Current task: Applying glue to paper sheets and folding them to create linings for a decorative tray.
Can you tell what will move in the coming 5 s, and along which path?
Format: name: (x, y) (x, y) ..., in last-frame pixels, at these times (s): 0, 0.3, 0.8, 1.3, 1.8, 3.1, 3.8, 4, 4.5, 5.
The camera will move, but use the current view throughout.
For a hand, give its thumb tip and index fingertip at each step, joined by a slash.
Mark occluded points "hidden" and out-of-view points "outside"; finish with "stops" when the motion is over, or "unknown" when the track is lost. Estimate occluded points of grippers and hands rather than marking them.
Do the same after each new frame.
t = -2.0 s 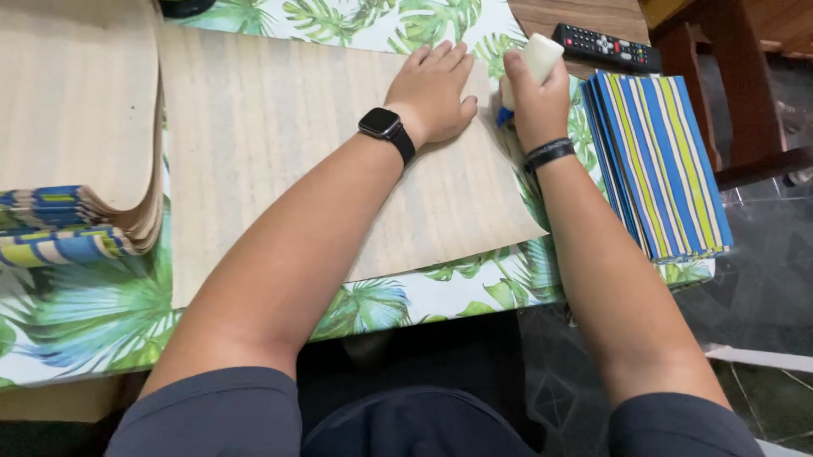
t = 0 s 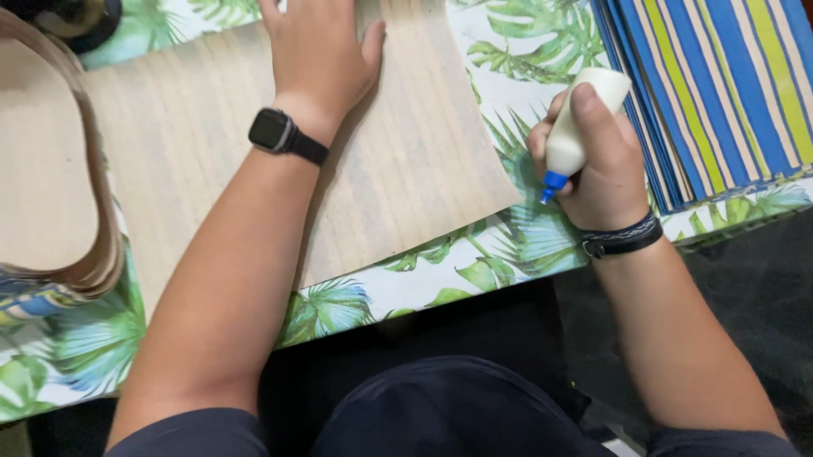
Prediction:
striped paper sheet with beige back: hidden (307, 149) (356, 135) (366, 140) (346, 145) stops
small white glue bottle with blue nozzle: (579, 129) (590, 126) (682, 131) (638, 149) (634, 155) outside outside outside outside outside
right hand: (582, 90)/(551, 116) (588, 87)/(570, 113) (693, 90)/(665, 105) (610, 130)/(651, 110) (620, 128)/(636, 121) outside outside outside outside outside

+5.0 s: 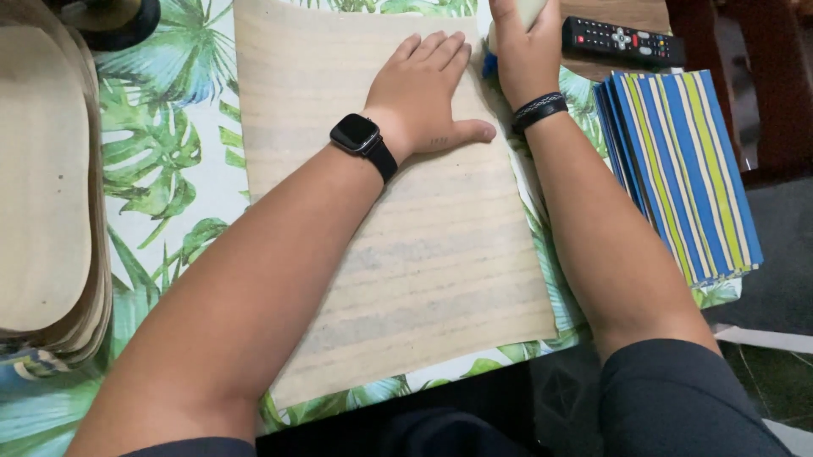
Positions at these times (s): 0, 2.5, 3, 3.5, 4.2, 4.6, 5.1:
small white glue bottle with blue nozzle: (514, 20) (576, 244) (584, 278) (628, 268) (570, 132) (571, 124) (571, 124)
right hand: outside (554, 239)/(562, 237) (560, 279)/(556, 272) (651, 250)/(597, 252) (539, 117)/(590, 140) (561, 87)/(589, 73) (610, 77)/(607, 87)

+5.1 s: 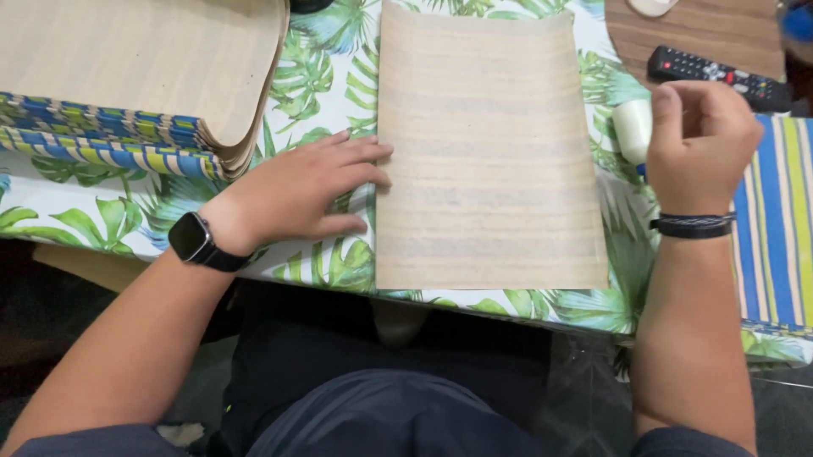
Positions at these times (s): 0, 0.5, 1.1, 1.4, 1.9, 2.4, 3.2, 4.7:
striped paper sheet with beige back: (485, 152) (487, 139) (488, 105) (489, 100) (486, 94) (485, 91) (484, 91) (486, 101)
left hand: (364, 226)/(383, 189) (372, 185)/(380, 183) (376, 159)/(346, 165) (379, 171)/(357, 155) (458, 181)/(462, 128) (453, 180)/(456, 133) (456, 183)/(458, 126) (456, 188)/(455, 128)
right hand: (666, 89)/(663, 100) (703, 90)/(681, 106) (467, 212)/(483, 143) (452, 230)/(461, 158) (451, 231)/(460, 161) (455, 238)/(462, 163) (455, 235)/(472, 157) (463, 231)/(477, 154)

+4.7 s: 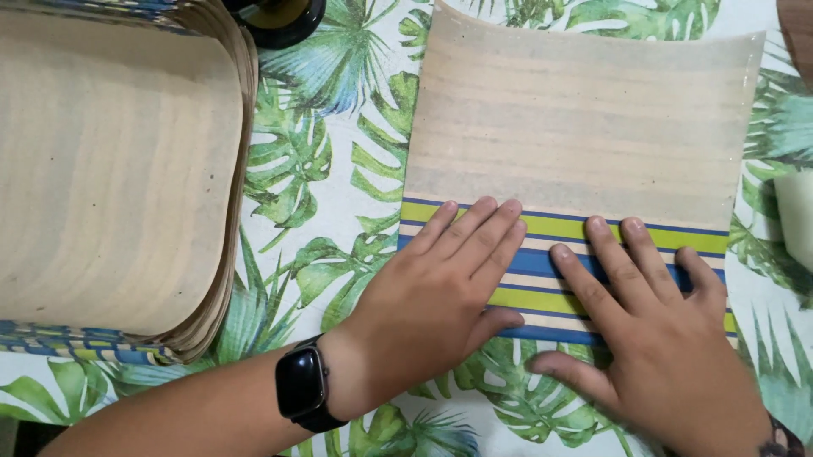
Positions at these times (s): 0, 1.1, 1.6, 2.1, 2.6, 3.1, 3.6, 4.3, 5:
striped paper sheet with beige back: (578, 188) (578, 189) (580, 187) (582, 187) (569, 189) (566, 191) (562, 186) (552, 191) (562, 196)
left hand: (526, 320)/(524, 223) (525, 321)/(525, 225) (526, 322)/(525, 225) (525, 322)/(520, 224) (526, 313)/(518, 220) (544, 290)/(511, 220) (549, 263)/(523, 232) (560, 298)/(512, 239) (567, 334)/(514, 255)
right hand: (534, 367)/(555, 252) (534, 366)/(556, 254) (535, 365)/(556, 253) (537, 364)/(567, 248) (550, 349)/(609, 238) (579, 290)/(624, 244) (566, 248)/(596, 237) (560, 284)/(607, 248) (553, 318)/(608, 257)

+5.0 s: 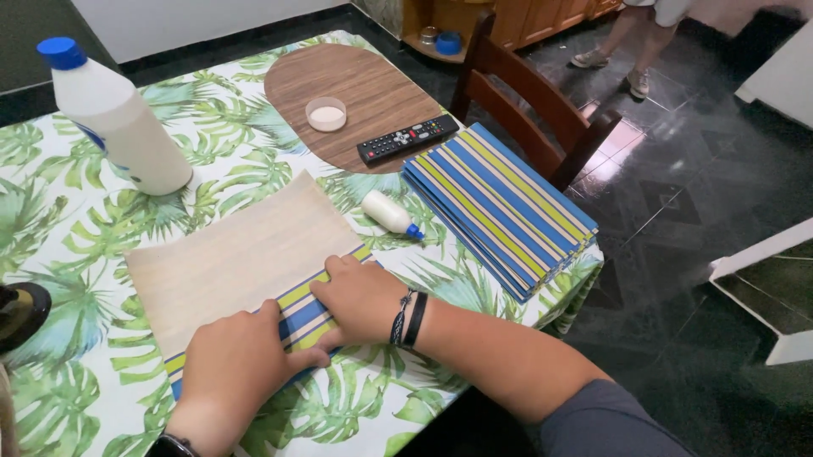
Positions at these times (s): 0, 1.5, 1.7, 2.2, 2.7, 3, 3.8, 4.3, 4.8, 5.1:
striped paper sheet with beige back: (260, 289) (261, 277) (263, 277) (270, 288) (267, 293) (264, 296) (262, 300) (254, 300) (252, 307) (245, 322)
left hand: (332, 354)/(268, 338) (339, 348)/(291, 333) (325, 359)/(288, 340) (274, 397)/(255, 355) (217, 437)/(258, 339) (209, 451)/(257, 340) outside/(243, 353) (235, 370)/(195, 372) (208, 379)/(147, 327) (156, 371)/(100, 304)
right hand: (319, 353)/(325, 298) (333, 354)/(319, 290) (347, 341)/(322, 283) (372, 325)/(331, 283) (396, 303)/(339, 297) (404, 297)/(343, 298) (407, 297)/(342, 298) (383, 321)/(333, 300) (356, 342)/(328, 306) (344, 286)/(331, 262)

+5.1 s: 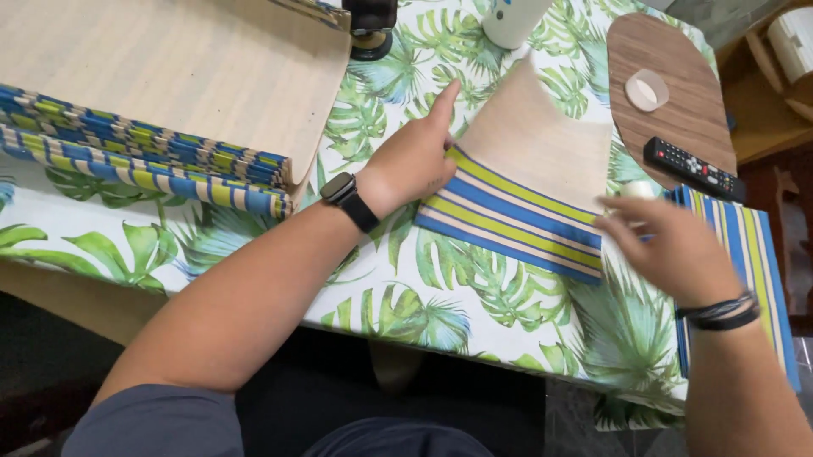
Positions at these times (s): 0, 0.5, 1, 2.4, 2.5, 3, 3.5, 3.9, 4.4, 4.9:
striped paper sheet with beige back: (523, 184) (528, 188) (483, 253) (495, 247) (496, 246) (493, 250) (488, 248) (488, 247) (521, 235) (502, 234)
left hand: (445, 158)/(457, 83) (454, 99)/(489, 92) (473, 126)/(488, 124) (477, 240)/(468, 145) (475, 228)/(459, 133) (455, 214)/(414, 130) (444, 197)/(392, 145) (448, 191)/(397, 147) (470, 206)/(441, 173) (483, 261)/(494, 194)
right hand: (601, 228)/(597, 203) (732, 149)/(713, 152) (631, 179)/(601, 193) (628, 197)/(590, 196) (627, 203)/(592, 202) (604, 213)/(581, 256) (591, 244)/(591, 259) (583, 236)/(587, 255) (618, 209)/(620, 224) (582, 192)/(587, 203)

